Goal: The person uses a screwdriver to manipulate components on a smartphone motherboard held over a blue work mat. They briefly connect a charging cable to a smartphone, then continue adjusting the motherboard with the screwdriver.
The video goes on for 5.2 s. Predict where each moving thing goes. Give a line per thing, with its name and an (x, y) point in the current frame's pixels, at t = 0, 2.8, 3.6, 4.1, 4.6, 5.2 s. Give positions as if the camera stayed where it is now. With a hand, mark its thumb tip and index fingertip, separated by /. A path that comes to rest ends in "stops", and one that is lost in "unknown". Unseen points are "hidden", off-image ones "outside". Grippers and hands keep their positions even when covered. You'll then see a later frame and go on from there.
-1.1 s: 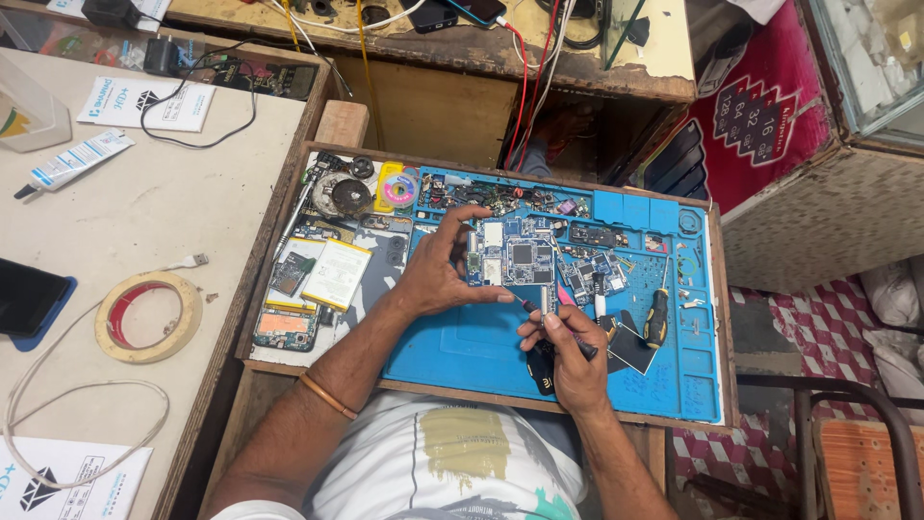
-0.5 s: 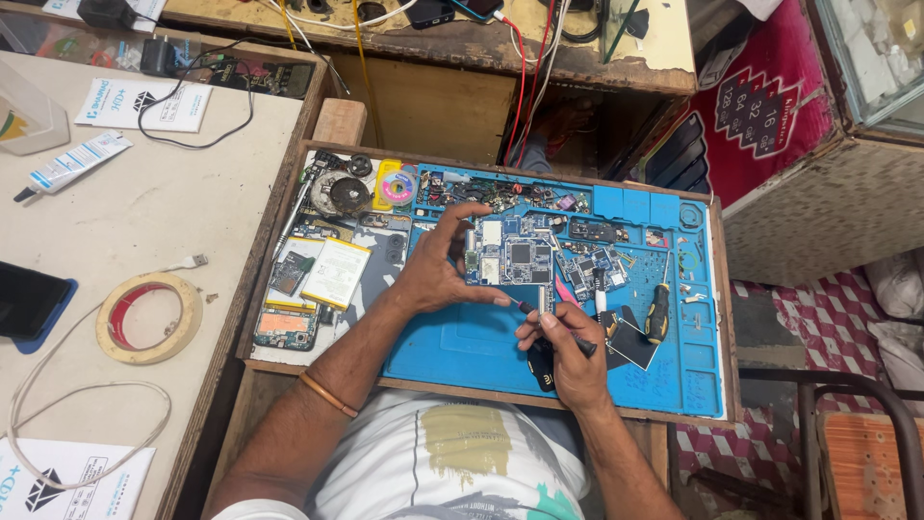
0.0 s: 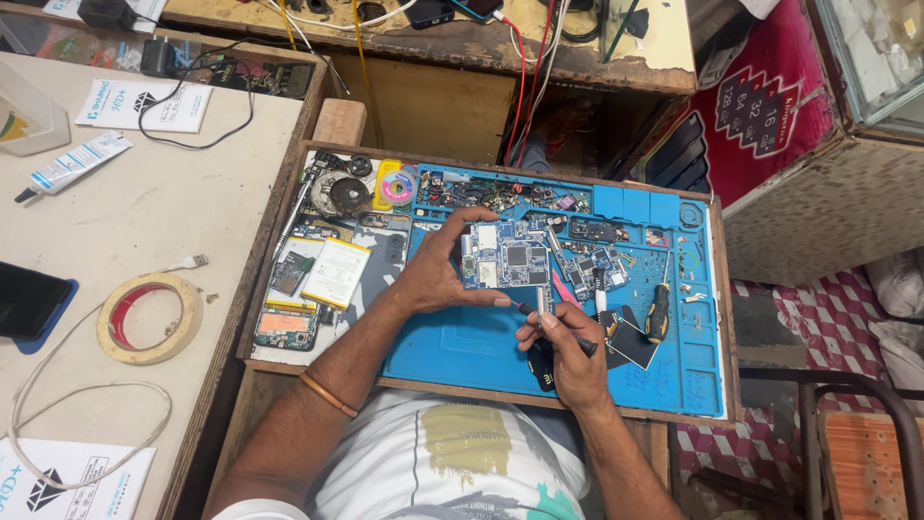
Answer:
blue motherboard: (510, 257) (466, 302) (474, 296) (524, 261) (522, 262) (511, 265)
slim black screwdriver: (564, 334) (545, 349) (551, 350) (583, 332) stops
right hand: (549, 318)/(529, 321) (523, 331)/(509, 337) (531, 331)/(514, 338) (580, 317)/(556, 316) (581, 312)/(555, 315) (571, 314)/(545, 318)

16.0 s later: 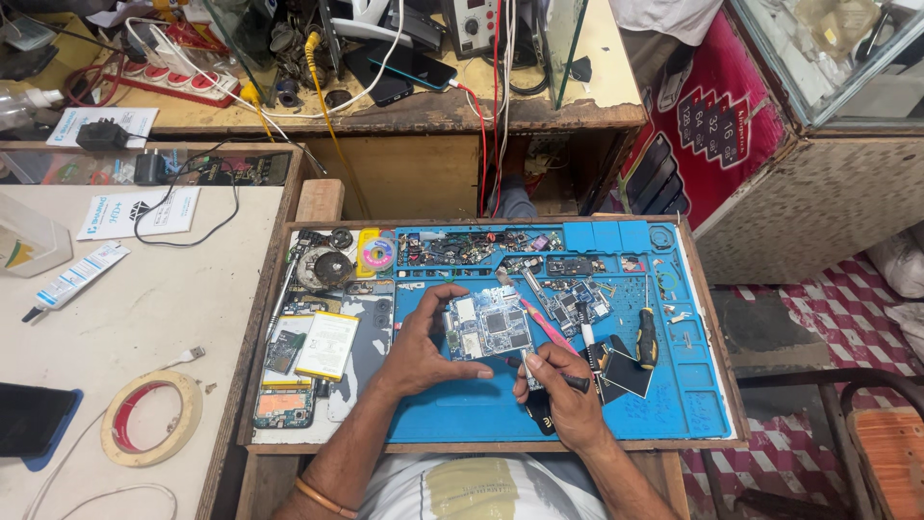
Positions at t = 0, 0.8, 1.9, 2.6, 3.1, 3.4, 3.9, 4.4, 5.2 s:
left hand: (489, 375)/(467, 294) (488, 369)/(467, 290) (483, 367)/(457, 282) (425, 295)/(425, 274) (482, 366)/(465, 293) (484, 375)/(463, 293) (484, 385)/(464, 291) (483, 387)/(462, 292) (488, 375)/(465, 296)

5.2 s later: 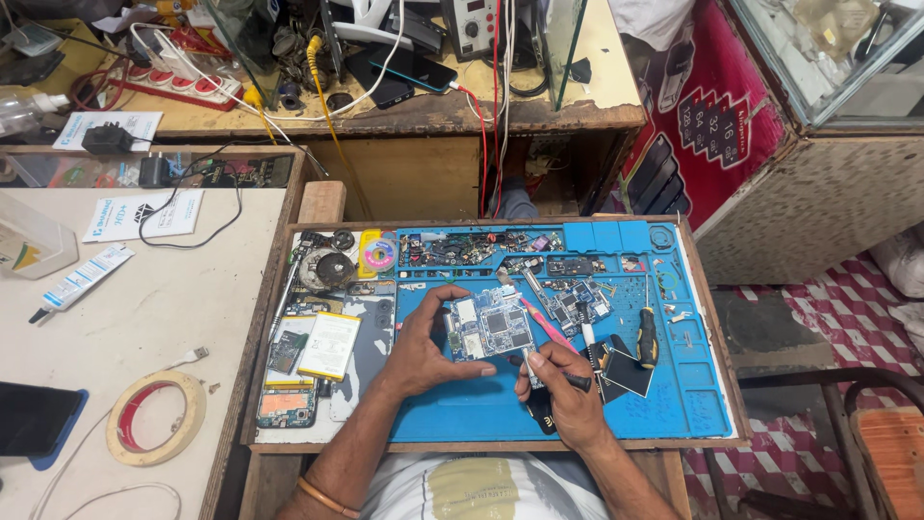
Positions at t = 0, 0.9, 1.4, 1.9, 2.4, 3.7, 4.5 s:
blue motherboard: (488, 325) (488, 325) (500, 315) (504, 309) (507, 309) (509, 306) (489, 328)
left hand: (490, 375)/(467, 297) (489, 366)/(466, 295) (486, 357)/(466, 289) (483, 341)/(460, 297) (483, 339)/(457, 294) (491, 339)/(464, 288) (495, 372)/(467, 295)

